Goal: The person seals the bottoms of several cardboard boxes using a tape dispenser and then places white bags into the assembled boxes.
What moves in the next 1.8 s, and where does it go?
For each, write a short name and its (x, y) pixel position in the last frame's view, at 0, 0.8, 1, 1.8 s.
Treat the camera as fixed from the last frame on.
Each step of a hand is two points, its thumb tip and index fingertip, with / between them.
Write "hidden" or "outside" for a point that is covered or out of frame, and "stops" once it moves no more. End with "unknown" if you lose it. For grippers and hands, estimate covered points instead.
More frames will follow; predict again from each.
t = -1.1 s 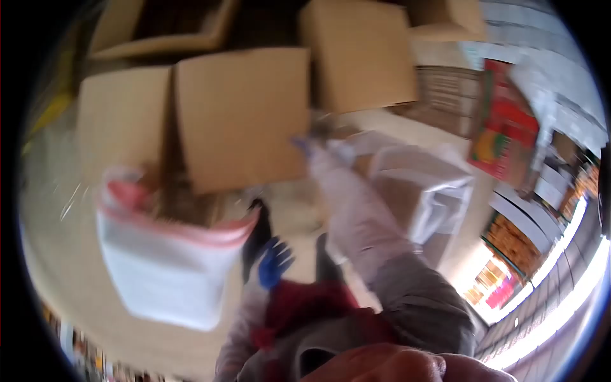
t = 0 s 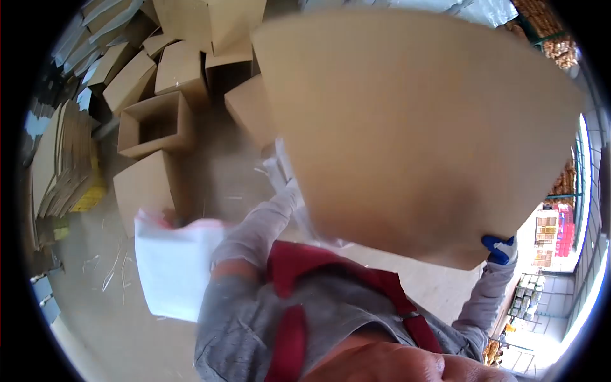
open brown cardboard box: (411, 138) (378, 172) (376, 163) (372, 185)
left hand: (327, 175)/(333, 173) (311, 197)/(309, 192) (307, 192)/(304, 186) (347, 106)/(341, 98)
right hand: (490, 238)/(495, 213) (395, 207)/(397, 201) (370, 197)/(375, 198) (420, 203)/(430, 188)

